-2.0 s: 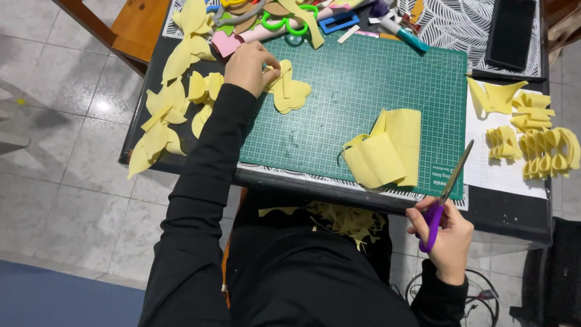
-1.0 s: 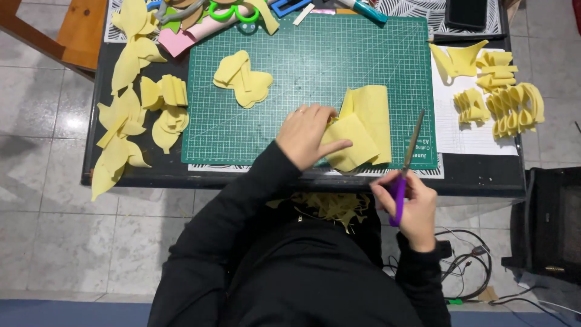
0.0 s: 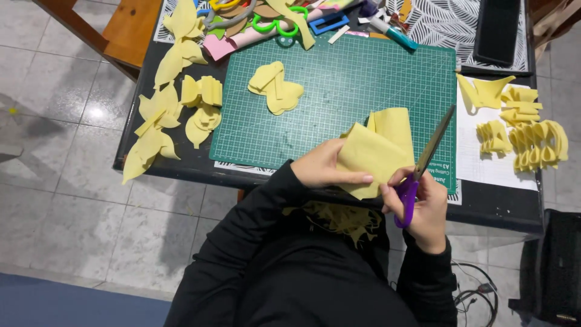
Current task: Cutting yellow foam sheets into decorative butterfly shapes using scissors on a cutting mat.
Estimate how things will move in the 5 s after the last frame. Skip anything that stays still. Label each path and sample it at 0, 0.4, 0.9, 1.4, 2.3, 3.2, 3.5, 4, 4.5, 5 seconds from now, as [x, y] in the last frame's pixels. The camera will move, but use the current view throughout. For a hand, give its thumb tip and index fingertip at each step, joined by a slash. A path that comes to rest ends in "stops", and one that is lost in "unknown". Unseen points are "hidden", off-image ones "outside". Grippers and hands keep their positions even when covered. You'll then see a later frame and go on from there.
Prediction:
purple-handled scissors: [416, 175] [427, 171] [426, 174] [436, 176] [423, 178] [419, 181] [424, 178] [383, 197] stops
yellow foam sheet with traced outline: [374, 161] [376, 155] [372, 157] [367, 151] [377, 165] [374, 169] [365, 153] [353, 142] [356, 149] [354, 151]
left hand: [365, 183]/[369, 160] [373, 175]/[374, 156] [370, 184]/[372, 157] [374, 183]/[369, 153] [373, 191]/[373, 165] [371, 196]/[373, 170] [378, 180]/[371, 151] [377, 169]/[362, 148] [381, 159]/[365, 190] [382, 162]/[366, 193]
right hand: [381, 184]/[392, 181] [391, 178]/[404, 173] [389, 181]/[402, 178] [396, 180]/[411, 178] [388, 188]/[398, 185] [390, 191]/[395, 189] [392, 187]/[396, 182] [370, 232]/[355, 213] [364, 229]/[353, 211] [364, 229]/[355, 216]

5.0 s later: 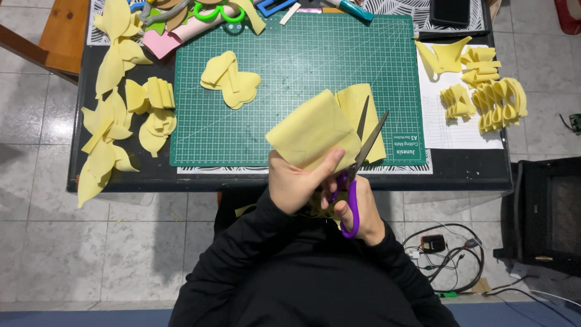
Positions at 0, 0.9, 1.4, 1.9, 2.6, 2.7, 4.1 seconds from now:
purple-handled scissors: [352, 170] [352, 170] [355, 174] [355, 180] [359, 181] [360, 182] [369, 180]
yellow foam sheet with traced outline: [314, 132] [311, 131] [310, 131] [309, 129] [314, 127] [314, 126] [330, 135]
left hand: [343, 140]/[333, 174] [341, 137]/[332, 162] [342, 154]/[325, 137] [340, 157]/[321, 129] [338, 163]/[327, 130] [339, 161]/[328, 127] [344, 174]/[341, 137]
right hand: [337, 210]/[330, 196] [337, 213]/[333, 197] [340, 216]/[336, 204] [341, 225]/[342, 215] [348, 229]/[347, 215] [350, 229]/[351, 216] [371, 236]/[370, 214]

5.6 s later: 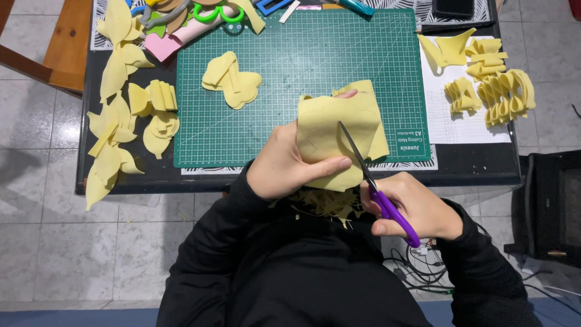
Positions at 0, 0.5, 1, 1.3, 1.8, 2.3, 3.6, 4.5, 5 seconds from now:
purple-handled scissors: [369, 181] [368, 180] [368, 179] [366, 181] [359, 186] stops
yellow foam sheet with traced outline: [336, 138] [338, 142] [337, 142] [334, 140] [331, 152] [328, 151] [331, 158] [334, 163] [334, 165]
left hand: [344, 166]/[343, 131] [347, 173]/[354, 125] [348, 172]/[349, 109] [337, 149]/[318, 118] [337, 144]/[330, 145] [333, 148]/[327, 117] [341, 154]/[331, 127] [343, 152]/[329, 115] [346, 157]/[333, 114]
right hand: [369, 233]/[376, 214] [366, 228]/[377, 213] [363, 226]/[376, 213] [358, 225]/[376, 213] [345, 222]/[361, 223] [329, 210]/[337, 219] [331, 214]/[330, 225] [331, 215]/[332, 229] [331, 214]/[334, 228]

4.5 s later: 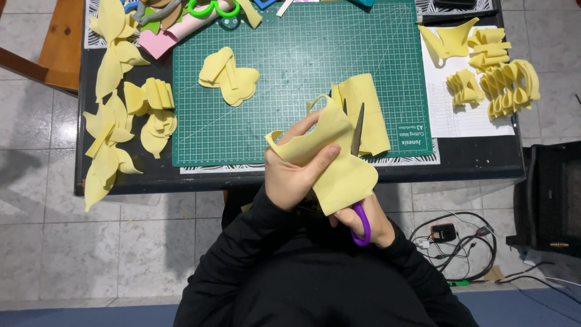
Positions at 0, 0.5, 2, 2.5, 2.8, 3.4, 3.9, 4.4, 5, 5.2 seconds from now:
purple-handled scissors: [354, 180] [355, 180] [358, 175] [357, 176] [357, 173] [360, 178] [363, 177] [366, 180] [375, 156] [368, 155]
yellow foam sheet with traced outline: [333, 159] [334, 161] [330, 165] [327, 162] [327, 167] [324, 165] [324, 166] [324, 157] [348, 124] [338, 128]
left hand: [342, 147]/[327, 108] [346, 152]/[332, 108] [344, 162]/[341, 109] [336, 152]/[333, 131] [344, 155]/[340, 145] [341, 152]/[335, 149] [343, 160]/[337, 153] [341, 164]/[335, 157] [295, 155]/[328, 140] [344, 220]/[345, 174]
right hand: [332, 211]/[333, 225] [332, 210]/[335, 225] [344, 212]/[352, 227] [335, 210]/[348, 227] [337, 213]/[343, 214] [341, 209]/[353, 221] [345, 212]/[353, 211] [352, 217]/[369, 220] [353, 172]/[351, 189] [340, 174]/[344, 193]

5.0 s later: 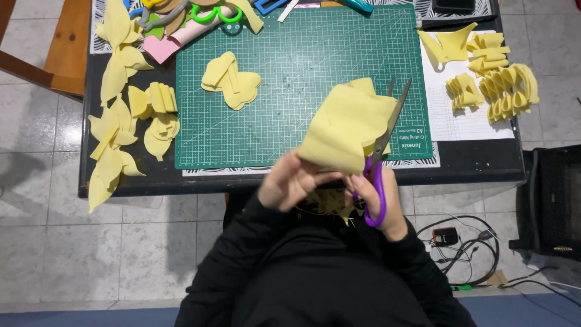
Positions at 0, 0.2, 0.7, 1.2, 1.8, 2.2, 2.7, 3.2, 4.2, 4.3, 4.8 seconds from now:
purple-handled scissors: [374, 159] [367, 159] [351, 172] [358, 170] [362, 174] [368, 174] [342, 168] [346, 172] [353, 170] [353, 166] [355, 195]
yellow foam sheet with traced outline: [348, 128] [338, 132] [321, 126] [324, 131] [320, 133] [320, 140] [317, 126] [324, 126] [326, 125] [324, 123] [300, 99]
left hand: [295, 158]/[328, 143] [343, 223]/[344, 177] [341, 135]/[334, 135] [344, 149]/[340, 169] [347, 155]/[336, 149] [327, 182]/[327, 169] [335, 144]/[325, 123] [335, 142]/[339, 114] [341, 141]/[332, 102] [341, 140]/[333, 101] [316, 114]/[304, 81]
right hand: [352, 175]/[350, 191] [340, 177]/[344, 195] [325, 190]/[340, 194] [350, 201]/[337, 195] [350, 210]/[351, 206] [349, 214]/[359, 209] [315, 205]/[333, 197] [321, 208]/[336, 203] [338, 212]/[339, 197] [340, 211]/[341, 197] [364, 248]/[358, 231]

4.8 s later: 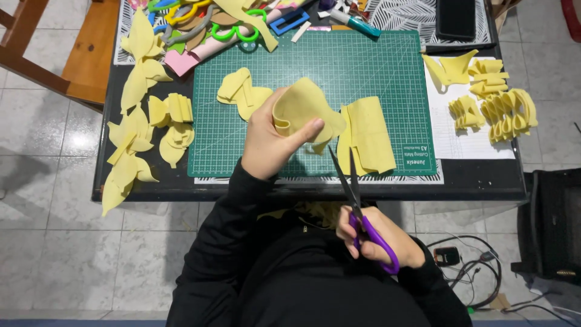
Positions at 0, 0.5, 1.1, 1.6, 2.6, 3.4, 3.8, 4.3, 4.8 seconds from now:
purple-handled scissors: [355, 203] [352, 191] [349, 183] [350, 185] [354, 189] [358, 194] [356, 191] [349, 191] [348, 191]
yellow foam sheet with traced outline: [305, 111] [313, 121] [322, 139] [323, 142] [327, 148] [329, 152] [329, 154] [327, 156] [328, 162]
left hand: [320, 126]/[309, 95] [334, 139]/[319, 103] [340, 159]/[330, 123] [342, 163]/[333, 121] [344, 171]/[342, 117] [344, 178]/[344, 122] [345, 167]/[336, 119] [337, 165]/[331, 167] [343, 168]/[335, 171]
right hand: [363, 253]/[357, 239] [352, 231]/[344, 224] [345, 225]/[334, 211] [345, 227]/[335, 211] [348, 235]/[352, 223] [353, 238]/[367, 225] [351, 235]/[355, 226] [339, 228]/[336, 219] [345, 224]/[332, 216]

